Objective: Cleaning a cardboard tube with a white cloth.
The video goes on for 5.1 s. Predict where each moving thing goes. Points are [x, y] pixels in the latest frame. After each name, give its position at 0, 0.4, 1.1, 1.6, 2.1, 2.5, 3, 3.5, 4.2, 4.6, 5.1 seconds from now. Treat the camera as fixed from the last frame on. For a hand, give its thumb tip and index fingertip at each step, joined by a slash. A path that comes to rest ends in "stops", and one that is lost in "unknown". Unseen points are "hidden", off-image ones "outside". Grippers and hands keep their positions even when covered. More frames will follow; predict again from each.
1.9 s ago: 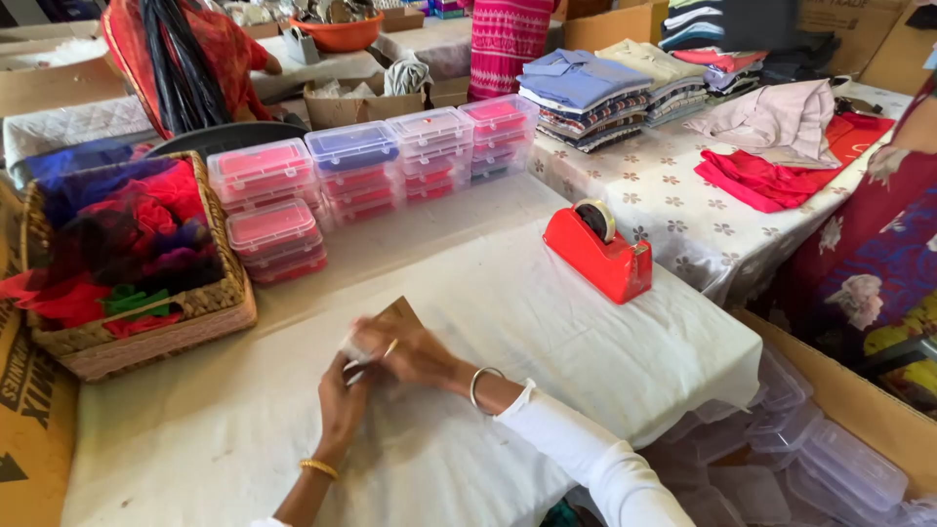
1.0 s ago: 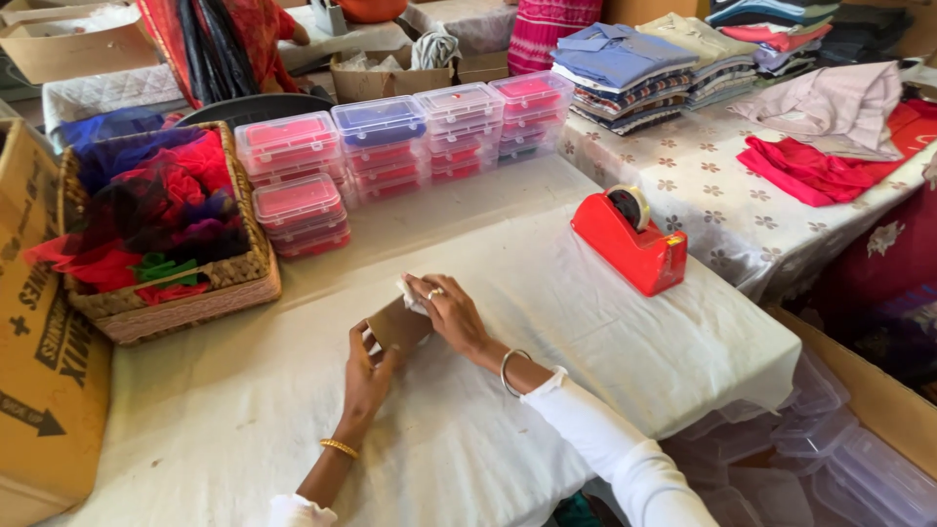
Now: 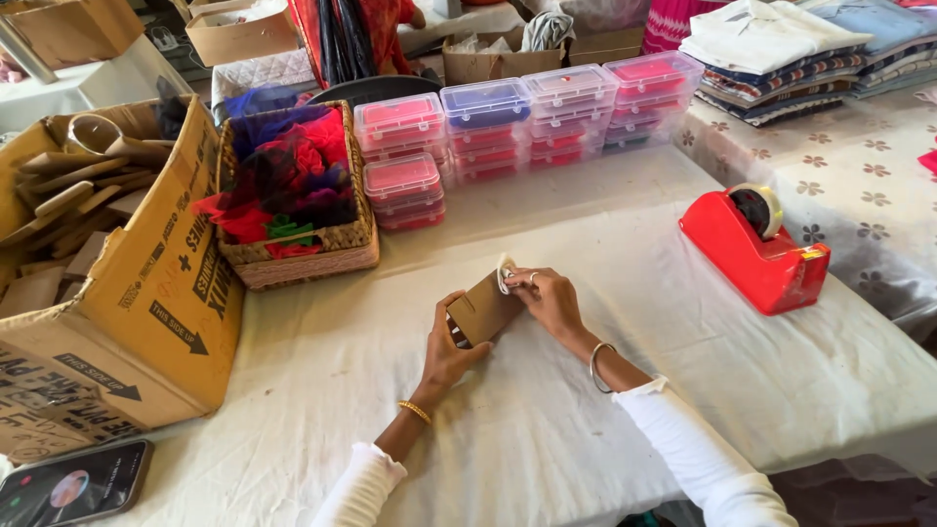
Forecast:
flattened brown cardboard tube: [485, 309] [481, 314] [486, 301] [490, 302] [491, 305] [478, 308] [483, 305] [469, 290] [454, 289] [479, 317] [479, 306]
small white cloth: [507, 275] [488, 291] [473, 313] [479, 315] [477, 294] [499, 281] [505, 281] [492, 289] [477, 309] [499, 290] [500, 291]
left hand: [493, 346]/[463, 293] [492, 348]/[462, 291] [492, 343]/[471, 295] [490, 344]/[467, 291] [494, 344]/[483, 309] [488, 334]/[463, 285] [483, 330]/[467, 286] [470, 321]/[449, 278] [462, 316]/[443, 277] [478, 328]/[465, 283] [481, 331]/[469, 287]
right hand: [516, 289]/[510, 278] [497, 307]/[483, 292] [476, 324]/[474, 305] [479, 321]/[479, 304] [485, 312]/[478, 294] [510, 290]/[504, 272] [511, 291]/[509, 281] [501, 298]/[496, 283] [488, 316]/[479, 302] [505, 295]/[499, 280] [506, 300]/[505, 284]

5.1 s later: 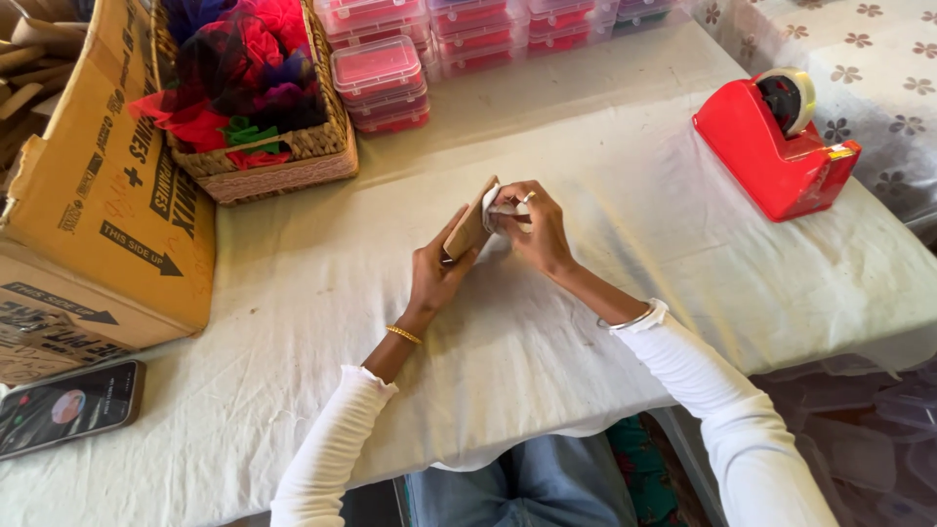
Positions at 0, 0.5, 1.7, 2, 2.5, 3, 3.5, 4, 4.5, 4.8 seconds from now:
flattened brown cardboard tube: [470, 222] [468, 231] [481, 221] [480, 230] [478, 231] [479, 231] [479, 223] [464, 217] [484, 237] [457, 214]
small white cloth: [493, 206] [494, 207] [452, 251] [498, 200] [495, 194] [498, 205] [534, 165] [509, 204] [504, 200] [475, 210]
left hand: [472, 250]/[459, 201] [471, 245]/[463, 207] [470, 255]/[467, 250] [477, 250]/[476, 219] [482, 246]/[476, 218] [478, 251]/[476, 222] [475, 244]/[470, 219] [465, 237]/[459, 215] [483, 256]/[476, 230] [452, 229]/[449, 211]
right hand: [499, 216]/[499, 199] [495, 212]/[497, 197] [477, 245]/[452, 248] [509, 205]/[497, 198] [518, 202]/[500, 192] [516, 213]/[495, 203] [544, 176]/[540, 148] [522, 209]/[510, 179] [521, 201]/[506, 177] [497, 233]/[476, 225]

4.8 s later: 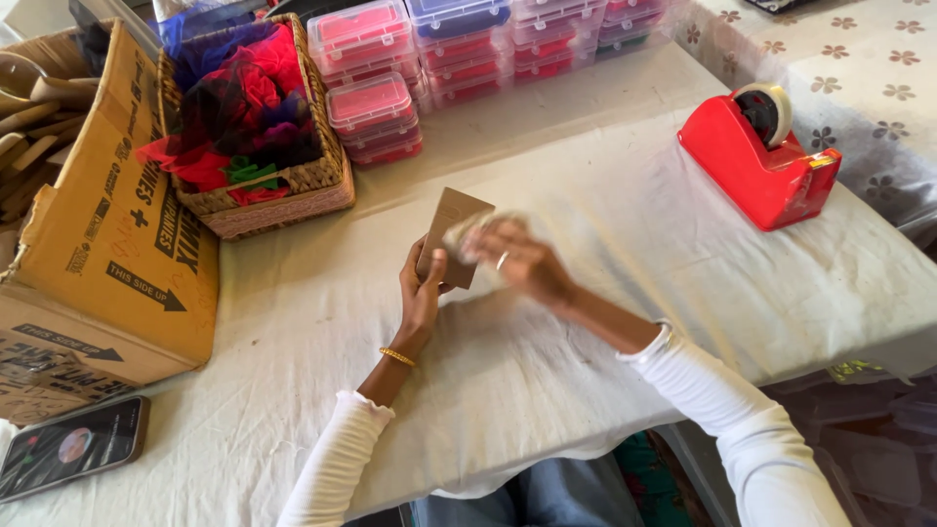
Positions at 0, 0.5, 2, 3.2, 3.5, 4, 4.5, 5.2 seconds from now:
flattened brown cardboard tube: [452, 239] [466, 233] [441, 236] [467, 243] [497, 260] [432, 238] stops
small white cloth: [468, 234] [483, 223] [476, 237] [495, 231] [503, 207] [453, 234] [464, 238] [466, 246]
left hand: [448, 254]/[445, 236] [461, 255]/[464, 237] [462, 256]/[449, 241] [470, 258]/[450, 243] [504, 280]/[485, 261] [444, 257]/[423, 243] [449, 257]/[425, 237] [431, 254]/[404, 238]
right hand: [491, 255]/[469, 248] [494, 234]/[482, 213] [487, 248]/[483, 226] [497, 238]/[492, 226] [521, 215]/[508, 196] [477, 258]/[464, 238] [477, 267]/[467, 223] [469, 282]/[461, 226]

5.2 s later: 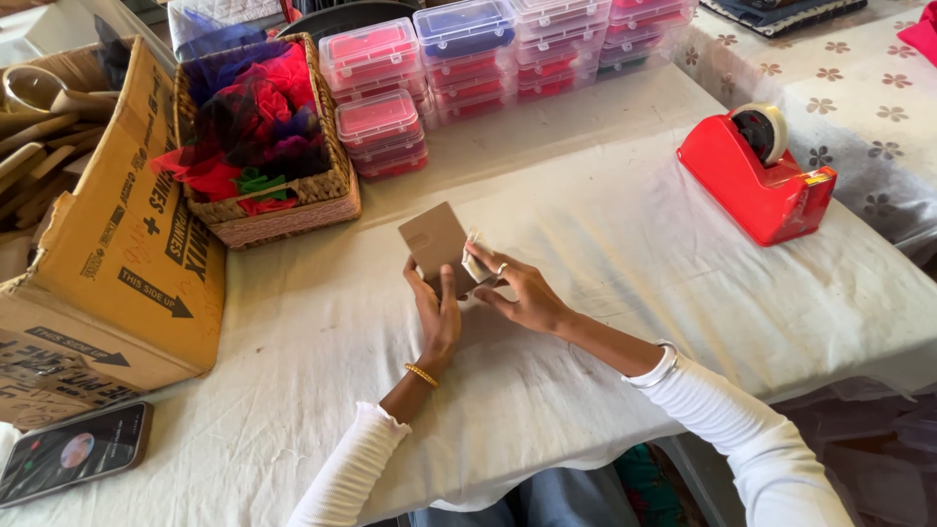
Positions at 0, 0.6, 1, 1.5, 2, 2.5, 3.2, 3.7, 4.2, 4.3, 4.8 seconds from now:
flattened brown cardboard tube: [442, 249] [456, 263] [463, 261] [477, 264] [470, 263] [481, 266] [492, 266] [483, 261] [475, 251] [474, 254] [482, 253]
small white cloth: [474, 259] [514, 220] [508, 235] [519, 228] [516, 232] [525, 234] [511, 234] [494, 230] [506, 234] [491, 244] [470, 264]
left hand: [441, 266]/[414, 251] [457, 269]/[453, 258] [459, 268]/[458, 262] [476, 271]/[479, 262] [477, 271]/[479, 266] [481, 274]/[484, 272] [497, 290]/[471, 248] [504, 288]/[468, 246] [492, 280]/[451, 237] [496, 283]/[451, 235] [498, 286]/[455, 240]
right hand: [477, 295]/[470, 240] [513, 239]/[519, 196] [507, 251]/[501, 217] [515, 237]/[501, 215] [521, 237]/[506, 232] [513, 245]/[506, 225] [515, 256]/[497, 233] [500, 237]/[493, 219] [520, 250]/[512, 232] [504, 264]/[493, 248] [488, 276]/[472, 249]

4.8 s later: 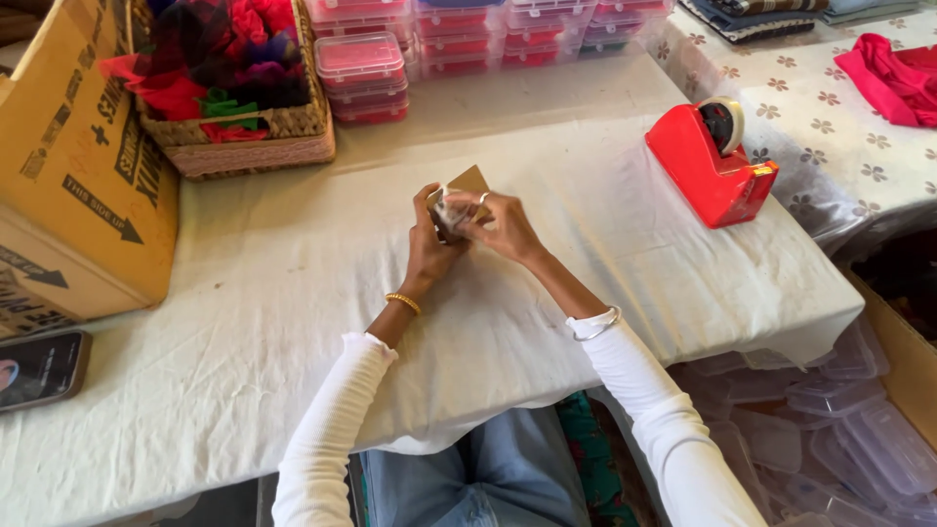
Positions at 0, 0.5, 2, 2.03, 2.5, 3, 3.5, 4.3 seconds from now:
flattened brown cardboard tube: [460, 199] [468, 212] [480, 206] [474, 204] [475, 185] [486, 192] stops
small white cloth: [448, 208] [480, 180] [492, 177] [483, 182] [464, 206] [480, 192] [468, 204] [473, 182]
left hand: [472, 235]/[434, 183] [470, 235]/[461, 181] [500, 236]/[480, 181] [494, 232]/[470, 179] [484, 226]/[455, 169] [488, 234]/[468, 176] [473, 226]/[459, 176] [479, 229]/[453, 178]
right hand: [464, 222]/[452, 193] [477, 197]/[481, 174] [488, 191]/[494, 171] [482, 197]/[486, 177] [472, 218]/[472, 197] [480, 208]/[483, 183] [479, 212]/[474, 192] [478, 218]/[458, 196]

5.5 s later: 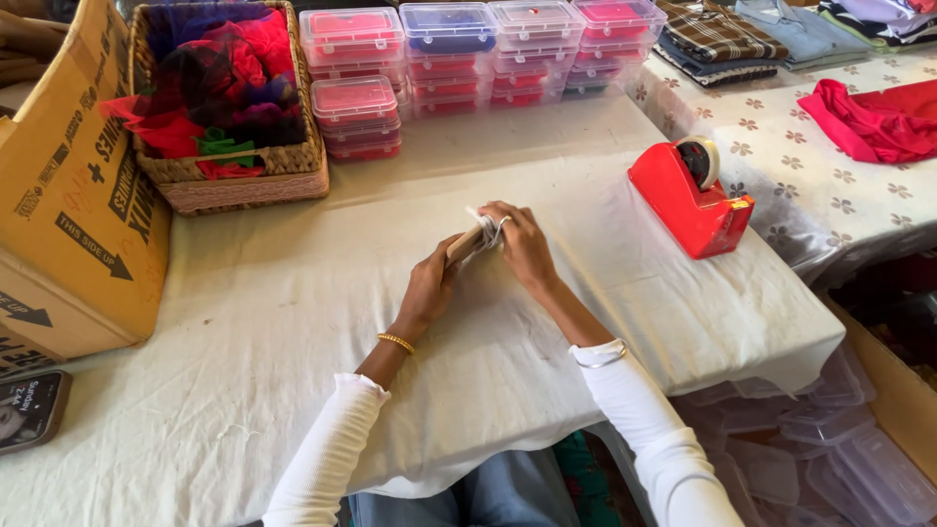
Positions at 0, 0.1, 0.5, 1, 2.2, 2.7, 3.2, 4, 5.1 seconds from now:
flattened brown cardboard tube: [467, 243] [464, 244] [463, 243] [457, 251] [441, 240] [446, 244] [434, 241] [471, 254] [468, 252]
small white cloth: [486, 230] [479, 231] [482, 223] [480, 221] [481, 203] [492, 220] [476, 219] [487, 208] [505, 201]
left hand: [457, 263]/[463, 232] [455, 264]/[461, 235] [454, 265]/[458, 232] [458, 253]/[452, 236] [441, 236]/[432, 226] [439, 237]/[430, 232] [431, 232]/[421, 230] [468, 260]/[453, 245] [461, 252]/[445, 214]
right hand: [506, 229]/[484, 209] [495, 240]/[472, 216] [491, 231]/[469, 210] [486, 234]/[480, 197] [496, 214]/[495, 207] [489, 229]/[496, 208] [487, 233]/[477, 203] [504, 222]/[496, 194] [520, 213]/[530, 177]

